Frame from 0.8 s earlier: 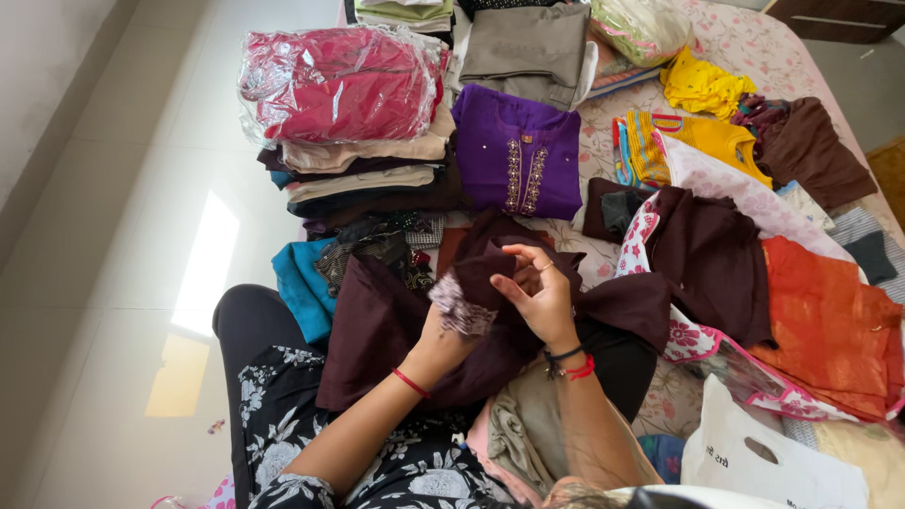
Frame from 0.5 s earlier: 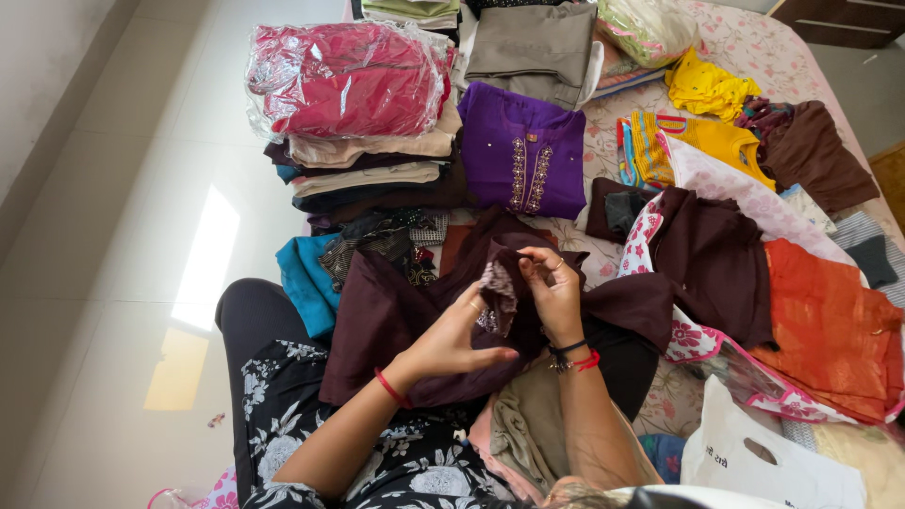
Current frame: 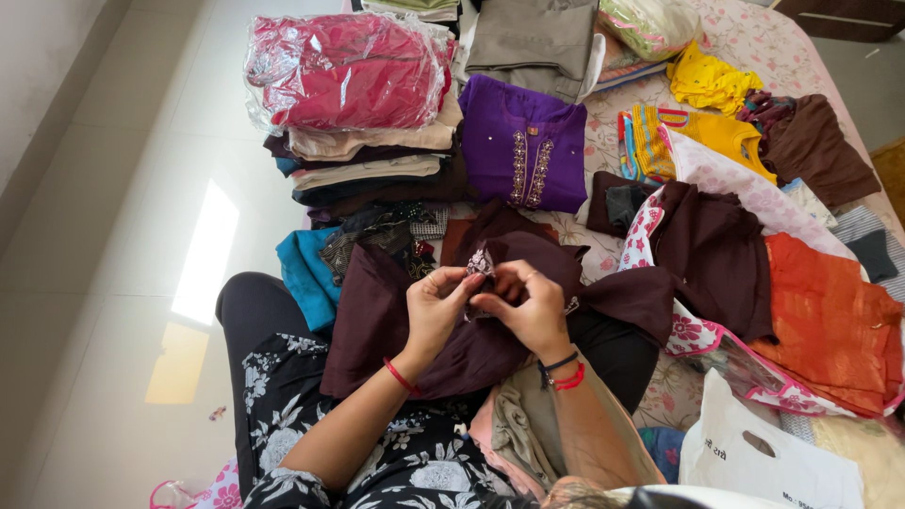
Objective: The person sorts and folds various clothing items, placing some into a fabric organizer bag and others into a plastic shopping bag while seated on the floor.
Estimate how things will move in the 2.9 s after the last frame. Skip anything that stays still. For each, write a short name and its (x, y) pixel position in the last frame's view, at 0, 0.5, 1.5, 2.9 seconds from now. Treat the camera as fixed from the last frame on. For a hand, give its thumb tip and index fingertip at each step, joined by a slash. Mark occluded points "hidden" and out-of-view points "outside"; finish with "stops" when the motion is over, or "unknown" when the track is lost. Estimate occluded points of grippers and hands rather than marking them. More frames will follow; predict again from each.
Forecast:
left hand: (472, 279)/(473, 269) (469, 276)/(461, 272) (471, 292)/(464, 274) (464, 303)/(456, 291)
right hand: (486, 290)/(503, 272) (520, 279)/(532, 251) (517, 267)/(508, 251) (512, 275)/(496, 276)

